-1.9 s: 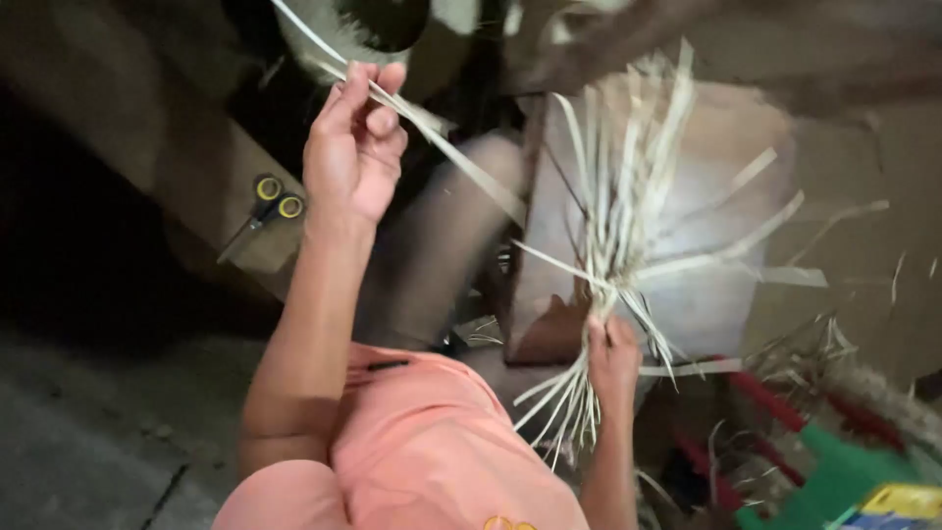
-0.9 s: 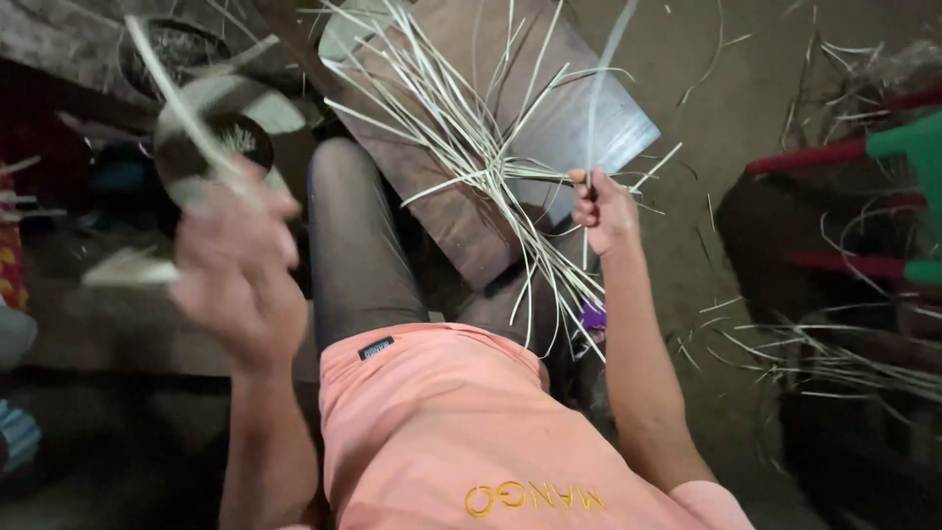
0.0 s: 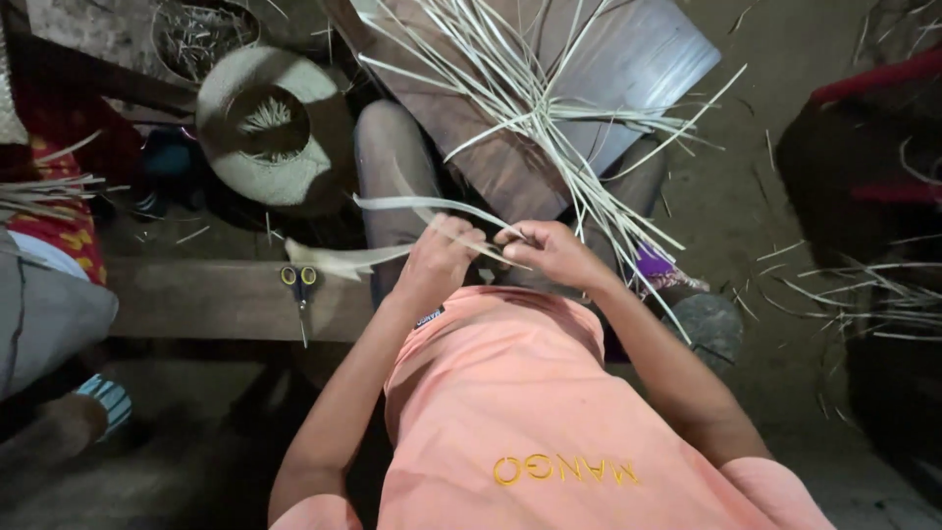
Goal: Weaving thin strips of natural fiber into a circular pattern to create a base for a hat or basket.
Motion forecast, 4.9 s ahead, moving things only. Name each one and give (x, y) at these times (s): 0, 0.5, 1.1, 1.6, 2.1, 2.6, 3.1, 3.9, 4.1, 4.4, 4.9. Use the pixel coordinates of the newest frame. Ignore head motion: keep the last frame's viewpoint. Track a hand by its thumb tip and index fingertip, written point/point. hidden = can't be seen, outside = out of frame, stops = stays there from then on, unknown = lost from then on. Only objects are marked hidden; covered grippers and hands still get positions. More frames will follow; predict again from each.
long pale fiber strip with wide end: (419, 247) (446, 259) (460, 279) (501, 273) stops
thin pale fiber strip: (442, 203) (545, 235) hidden hidden hidden hidden hidden hidden hidden hidden hidden
left hand: (480, 241)/(482, 244) (459, 223)/(458, 231) (458, 277)/(447, 278) (578, 211)/(587, 215) (550, 99)/(543, 103) (533, 104)/(530, 118) (542, 114)/(535, 116) (538, 112)/(535, 110) (536, 110)/(531, 113) stops
right hand: (506, 251)/(498, 244) (636, 251)/(639, 257) unknown

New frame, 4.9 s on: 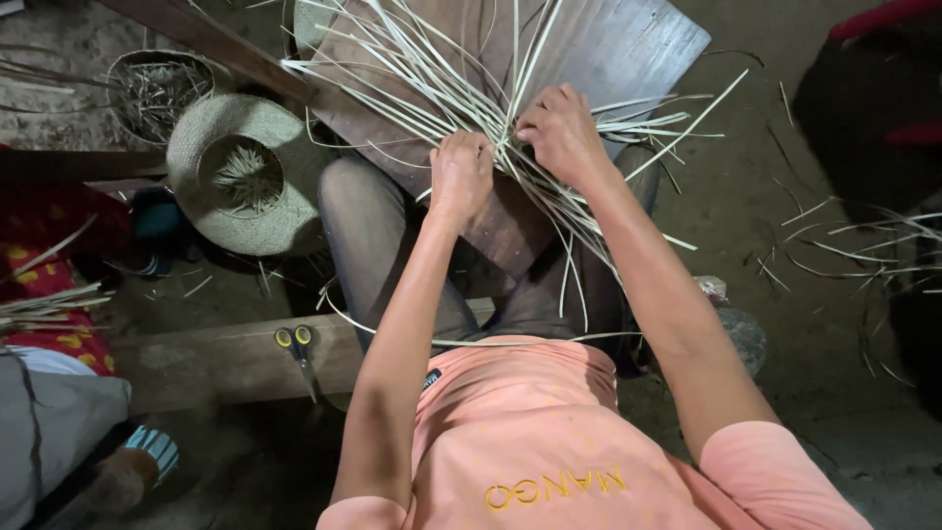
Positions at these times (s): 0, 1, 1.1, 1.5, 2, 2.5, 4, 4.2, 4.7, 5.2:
long pale fiber strip with wide end: (478, 343) (478, 343) (478, 343) (478, 343) (478, 343) (478, 343) (478, 343) (478, 343) (478, 343) (506, 332)
left hand: (484, 149)/(485, 160) (482, 157)/(480, 163) (487, 157)/(490, 154) (489, 157)/(491, 159) (488, 155)/(490, 153) (484, 161)/(487, 158) (497, 155)/(493, 160) (494, 151)/(494, 153) (502, 142)/(476, 149) (504, 328)/(502, 326)
right hand: (520, 130)/(522, 128) (499, 137)/(495, 141) (502, 154)/(501, 151) (518, 147)/(501, 151) (505, 151)/(497, 147) (506, 136)/(501, 132) (503, 137)/(500, 138) (501, 150)/(511, 148) (512, 300)/(513, 302) (511, 343)/(508, 322)

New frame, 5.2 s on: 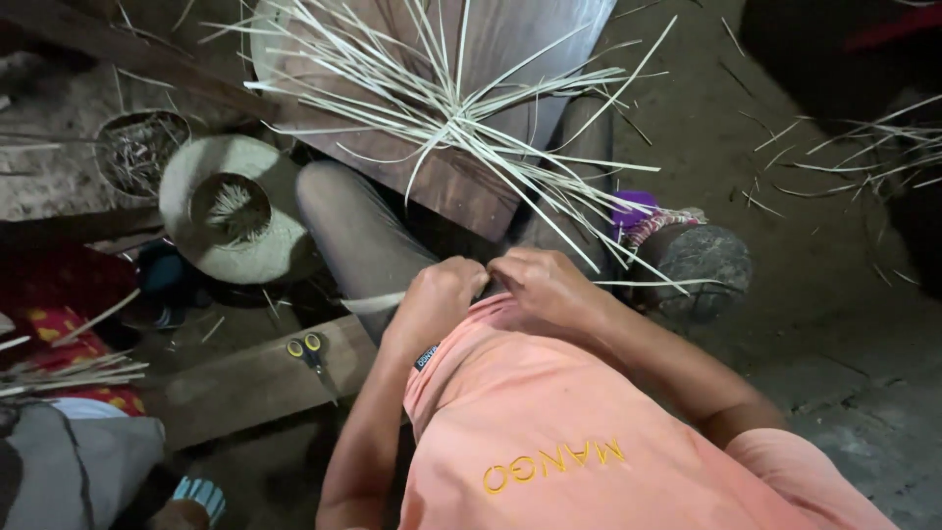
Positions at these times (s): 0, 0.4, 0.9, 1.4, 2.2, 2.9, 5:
long pale fiber strip with wide end: (486, 283) (491, 228) (511, 126) (451, 139) (514, 195) (520, 207) (442, 110)
left hand: (482, 279)/(482, 279) (428, 276)/(431, 279) (418, 203)/(420, 211) (373, 185)/(376, 187) (405, 238)/(404, 247) (413, 279)/(417, 289) (307, 267)/(312, 269)
right hand: (492, 292)/(486, 273) (585, 166)/(581, 164) (642, 54)/(634, 81) (555, 105)/(558, 102) (418, 238)/(431, 239) (426, 279)/(439, 278) outside

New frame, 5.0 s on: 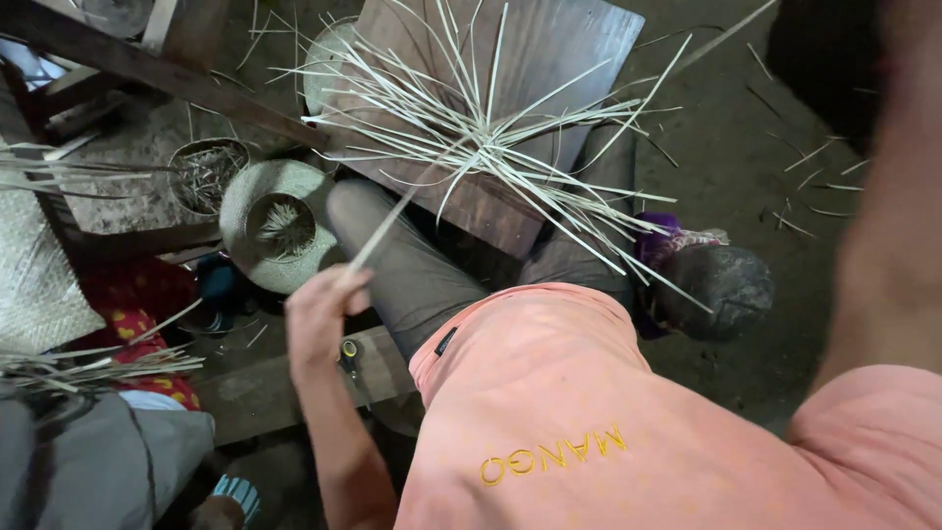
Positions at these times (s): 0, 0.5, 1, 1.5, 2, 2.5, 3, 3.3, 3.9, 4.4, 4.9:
long pale fiber strip with wide end: (478, 143) (454, 186) (406, 208) hidden hidden hidden hidden hidden hidden hidden hidden
left hand: (358, 277)/(361, 279) (431, 203)/(433, 209) (343, 225)/(344, 221) (475, 165)/(470, 172) (460, 177)/(464, 182) (477, 174)/(475, 180) (477, 172)/(476, 175) (481, 167)/(484, 172) (480, 169)/(479, 170) (479, 170)/(480, 175) (482, 165)/(484, 168)
right hand: (810, 23)/(797, 28) (469, 176)/(473, 170) (494, 153)/(497, 145) (488, 153)/(492, 148) (576, 91)/(574, 96) (505, 174)/(489, 154) (479, 163)/(482, 157) (491, 171)/(487, 171) (507, 150)/(504, 127) (498, 157)/(502, 150) (496, 163)/(492, 163)

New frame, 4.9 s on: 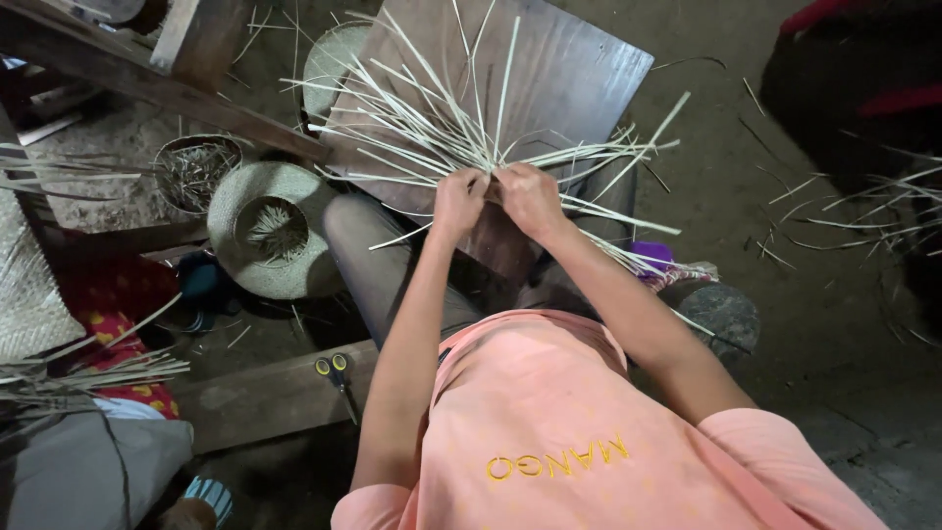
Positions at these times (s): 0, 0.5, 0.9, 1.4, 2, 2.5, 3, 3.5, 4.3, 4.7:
left hand: (485, 180)/(487, 183) (490, 166)/(481, 177) (462, 182)/(473, 181) (462, 200)/(465, 201) (469, 185)/(474, 181) (477, 185)/(477, 179) (481, 171)/(472, 189) (479, 162)/(481, 177) (488, 162)/(482, 168) (479, 150)/(459, 158)
right hand: (501, 180)/(496, 179) (502, 179)/(495, 175) (497, 174)/(494, 170) (497, 173)/(497, 170) (496, 174)/(498, 170) (498, 179)/(496, 174) (501, 177)/(497, 182) (497, 205)/(495, 199) (502, 183)/(503, 159) (505, 181)/(502, 159)

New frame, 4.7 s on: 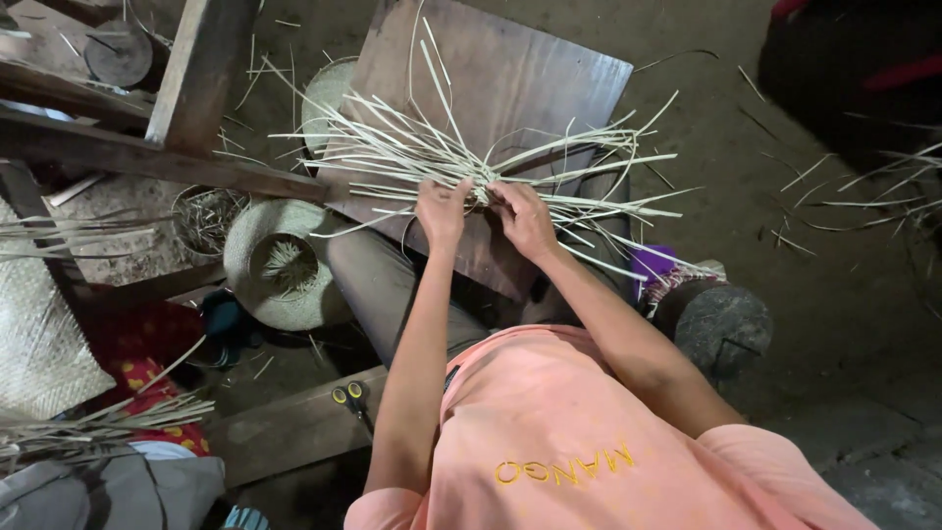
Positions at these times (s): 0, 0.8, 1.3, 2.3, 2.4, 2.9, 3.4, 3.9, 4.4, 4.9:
woven fiber base with radiating strips: (480, 187) (479, 188) (484, 188) (479, 183) (477, 183) (478, 183) (478, 186) (479, 187) (468, 188) (460, 190)
left hand: (466, 179)/(449, 188) (460, 175)/(464, 176) (470, 197)/(469, 201) (475, 193)/(471, 201) (473, 193)/(469, 204) (474, 193)/(470, 201) (473, 197)/(470, 202) (470, 202)/(471, 201) (464, 213)/(467, 212) (468, 221)/(468, 212)
right hand: (494, 207)/(487, 187) (492, 209)/(490, 186) (491, 209)/(495, 180) (493, 202)/(479, 195) (495, 202)/(479, 195) (489, 200)/(491, 181) (488, 202)/(492, 186) (488, 204)/(492, 187) (468, 190)/(461, 184) (455, 197)/(460, 196)

